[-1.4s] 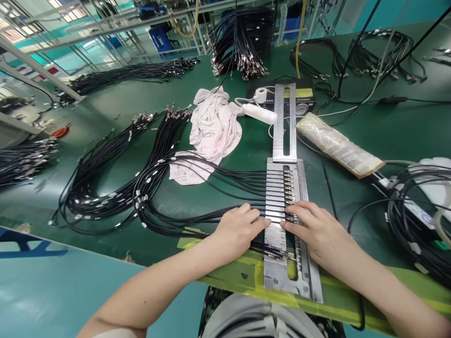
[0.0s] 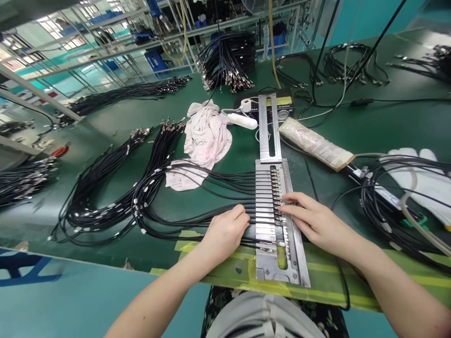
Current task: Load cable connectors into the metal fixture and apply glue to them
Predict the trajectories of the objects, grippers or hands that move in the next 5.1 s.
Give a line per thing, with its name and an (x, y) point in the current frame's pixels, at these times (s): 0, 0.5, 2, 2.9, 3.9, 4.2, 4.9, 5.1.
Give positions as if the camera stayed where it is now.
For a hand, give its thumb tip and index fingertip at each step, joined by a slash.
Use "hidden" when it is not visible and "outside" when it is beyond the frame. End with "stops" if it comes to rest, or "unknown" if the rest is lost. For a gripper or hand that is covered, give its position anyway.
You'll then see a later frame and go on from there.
left hand: (245, 219)/(246, 224) (244, 219)/(248, 226) (242, 225)/(243, 229) (242, 223)/(241, 231) (241, 237)/(243, 237) (233, 245)/(231, 249) (248, 230)/(252, 236) (250, 230)/(253, 238)
right hand: (294, 214)/(278, 210) (296, 221)/(273, 220) (301, 221)/(283, 214) (305, 226)/(281, 219) (299, 230)/(275, 229) (297, 227)/(279, 222) (299, 230)/(281, 224) (300, 229)/(281, 224)

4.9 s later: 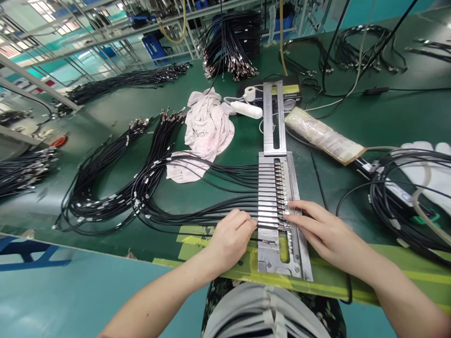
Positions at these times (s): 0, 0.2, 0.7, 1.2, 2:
left hand: (251, 223)/(255, 230) (252, 224)/(256, 231) (255, 231)/(261, 228) (247, 239)/(254, 230) (250, 235)/(251, 241)
right hand: (303, 225)/(285, 218) (305, 224)/(285, 219) (296, 232)/(276, 229) (298, 229)/(277, 229) (309, 225)/(288, 223)

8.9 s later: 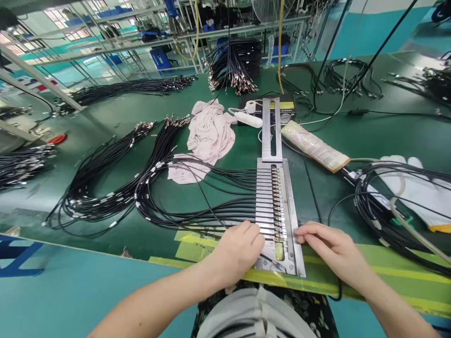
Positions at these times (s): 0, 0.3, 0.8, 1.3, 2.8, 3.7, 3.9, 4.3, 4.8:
single black cable with metal connector: (211, 208) (210, 209) (212, 208) (233, 242) (210, 203) (213, 205) (213, 206) (212, 205) (210, 182)
left hand: (252, 238)/(254, 249) (259, 242)/(260, 252) (265, 238)/(259, 250) (251, 197)/(248, 199) (242, 238)/(247, 245) (249, 240)/(251, 245) (251, 244)/(254, 241) (246, 248)/(256, 238) (249, 194)/(251, 198)
right hand: (304, 233)/(295, 238) (305, 234)/(296, 238) (304, 236)/(293, 236) (289, 209)/(280, 204) (307, 248)/(299, 232) (308, 252)/(291, 234) (299, 249)/(275, 239) (283, 254)/(271, 240) (308, 241)/(289, 224)

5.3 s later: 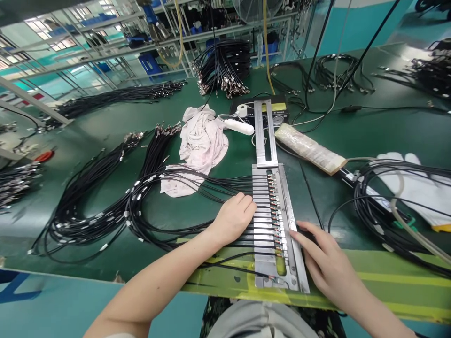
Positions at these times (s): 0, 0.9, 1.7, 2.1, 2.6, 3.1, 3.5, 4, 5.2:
black glue syringe with green cap and hose: (371, 195) (371, 195) (371, 195) (371, 195) (371, 195) (371, 195) (371, 195) (371, 195) (380, 196)
looped bundle of black cables: (388, 216) (388, 216) (388, 216) (388, 216) (388, 216) (388, 216) (388, 216) (388, 216) (419, 234)
bunch of black cables with metal connectors: (162, 238) (162, 238) (162, 238) (162, 238) (164, 241) (164, 241) (164, 238) (166, 235) (236, 231)
left hand: (252, 205)/(251, 210) (254, 206)/(255, 213) (244, 211)/(258, 205) (241, 267)/(240, 269) (245, 261)/(248, 270) (242, 257)/(247, 269) (243, 261)/(247, 271) (249, 265)/(260, 262) (321, 167)/(342, 158)
right hand: (309, 249)/(292, 232) (312, 250)/(293, 232) (285, 213)/(269, 207) (306, 234)/(287, 221) (314, 257)/(296, 242) (313, 266)/(293, 249) (307, 271)/(275, 262) (302, 275)/(275, 264) (401, 257)/(384, 226)

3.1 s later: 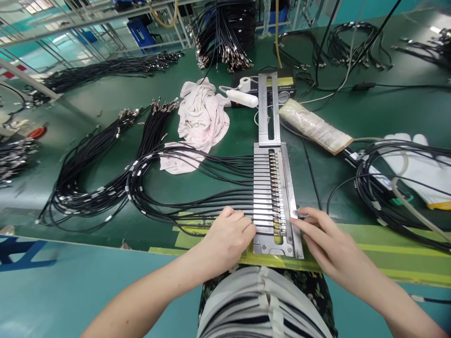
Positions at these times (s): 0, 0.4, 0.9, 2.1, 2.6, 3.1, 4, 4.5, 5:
tape-wrapped cream sleeve: (315, 127) (315, 127) (315, 127) (311, 124) (312, 124) (293, 73) (268, 26) (248, 53) (218, 58)
black glue syringe with green cap and hose: (377, 176) (377, 176) (377, 176) (381, 175) (371, 175) (360, 136) (364, 106) (338, 114) (321, 108)
looped bundle of black cables: (389, 197) (389, 197) (389, 197) (417, 212) (426, 213) (426, 215) (419, 219) (420, 211) (437, 205)
bunch of black cables with metal connectors: (166, 212) (166, 210) (168, 207) (237, 203) stops
left hand: (242, 229)/(246, 238) (243, 232)/(246, 241) (249, 235)/(259, 233) (326, 146)/(349, 137) (347, 148)/(356, 152) (334, 104)/(339, 112) (340, 74)/(335, 83) (308, 87)/(311, 93) (288, 86)/(289, 95)
right hand: (310, 236)/(291, 222) (303, 241)/(274, 233) (298, 244)/(273, 235) (396, 230)/(384, 202) (383, 209)/(374, 181) (385, 205)/(373, 184) (328, 196)/(328, 199) (367, 204)/(365, 200) (399, 195)/(391, 188)

